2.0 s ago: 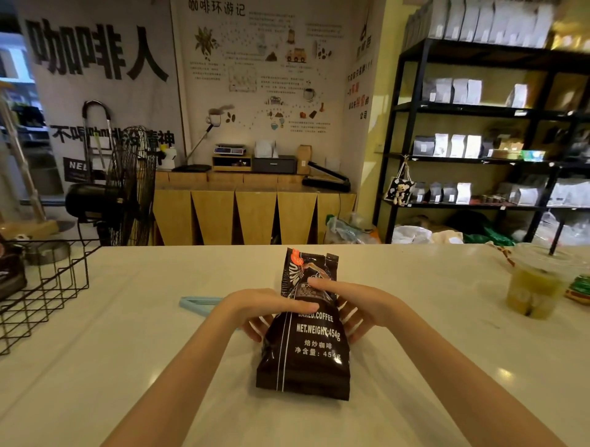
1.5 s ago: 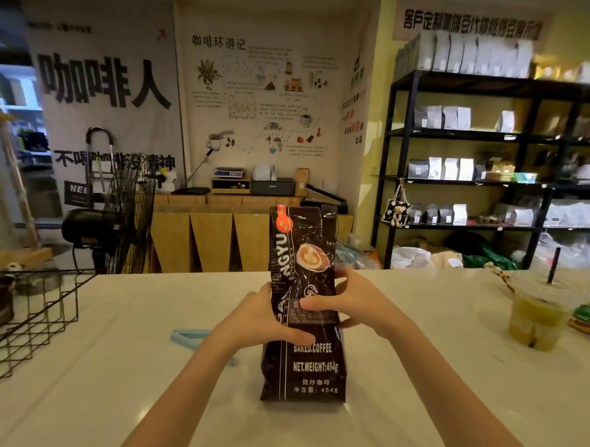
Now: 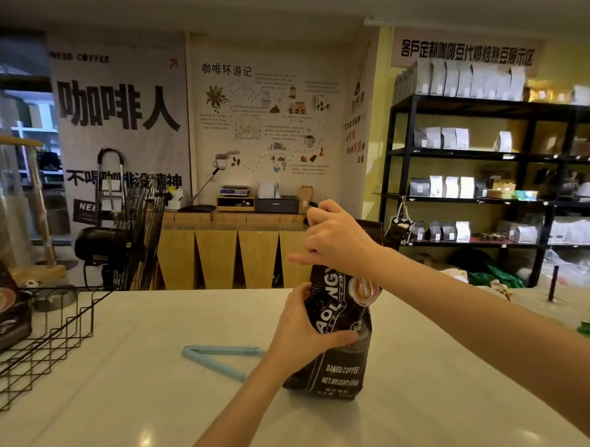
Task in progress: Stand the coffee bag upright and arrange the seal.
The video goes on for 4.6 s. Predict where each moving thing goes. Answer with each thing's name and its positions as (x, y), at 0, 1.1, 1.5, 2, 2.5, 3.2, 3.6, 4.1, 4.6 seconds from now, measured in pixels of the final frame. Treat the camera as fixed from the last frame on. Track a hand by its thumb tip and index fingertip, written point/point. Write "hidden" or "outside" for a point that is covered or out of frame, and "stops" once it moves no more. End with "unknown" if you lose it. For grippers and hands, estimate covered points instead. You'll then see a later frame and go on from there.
dark brown coffee bag: (337, 313) (346, 320) (342, 322) (325, 321) (314, 318) (314, 317) (304, 313) (286, 313) (301, 320)
left hand: (361, 331)/(320, 283) (335, 289)/(336, 288) (322, 286)/(332, 301) (298, 280)/(311, 290) (282, 278)/(292, 291) (372, 270)/(335, 274) (348, 242)/(322, 260) (330, 239)/(304, 260) (333, 259)/(326, 221)
right hand: (287, 253)/(316, 253) (295, 231)/(321, 243) (295, 236)/(309, 243) (280, 216)/(282, 187) (316, 328)/(324, 299) (312, 329)/(321, 299) (316, 327)/(324, 296) (290, 367)/(304, 331) (317, 281)/(311, 261)

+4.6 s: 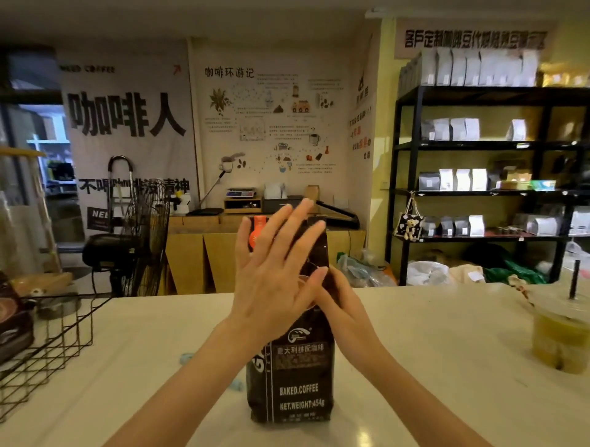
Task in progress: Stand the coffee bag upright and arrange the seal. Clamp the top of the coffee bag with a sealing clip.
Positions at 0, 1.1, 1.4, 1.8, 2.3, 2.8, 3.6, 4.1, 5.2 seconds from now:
dark brown coffee bag: (291, 327) (292, 327) (292, 336) (289, 337) (291, 337) (294, 334) (296, 332) (295, 334) (297, 338)
light blue sealing clip: (189, 360) (189, 360) (189, 360) (189, 360) (189, 360) (215, 366) (230, 261) (281, 272) (301, 272)
left hand: (324, 261)/(316, 220) (261, 260)/(266, 235) (268, 265)/(273, 253) (268, 267)/(276, 273) (267, 261)/(273, 272) (193, 353)/(202, 349) (208, 274)/(215, 270) (265, 275)/(256, 260) (283, 269)/(269, 232)
right hand: (309, 285)/(304, 263) (307, 271)/(309, 230) (307, 272)/(305, 248) (304, 268)/(298, 269) (306, 266)/(301, 269) (309, 264)/(304, 267) (312, 264)/(308, 268) (313, 264)/(307, 264) (332, 272)/(329, 265)

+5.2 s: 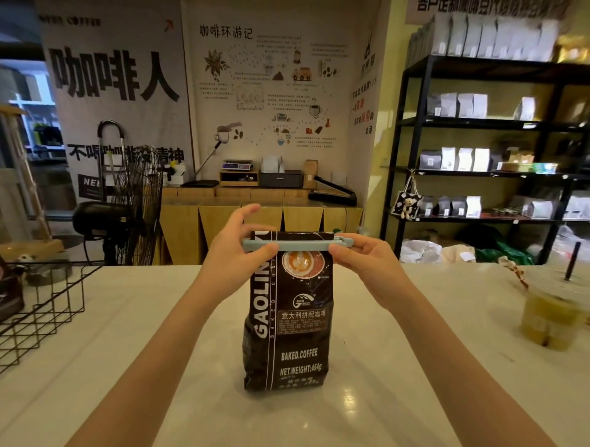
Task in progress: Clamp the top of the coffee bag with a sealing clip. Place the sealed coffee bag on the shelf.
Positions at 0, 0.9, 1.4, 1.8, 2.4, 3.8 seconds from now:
dark brown coffee bag: (290, 311) (291, 314) (292, 313) (289, 310) (225, 252) outside
light blue sealing clip: (298, 244) (301, 247) (308, 246) (298, 244) (212, 185) outside
left hand: (278, 241)/(265, 202) (332, 243)/(333, 235) (328, 249)/(326, 209) (286, 306)/(276, 275) (216, 246)/(201, 223) outside
right hand: (329, 246)/(327, 239) (338, 248)/(329, 234) (337, 247)/(331, 237) (321, 273)/(325, 244) (241, 248)/(245, 228) outside

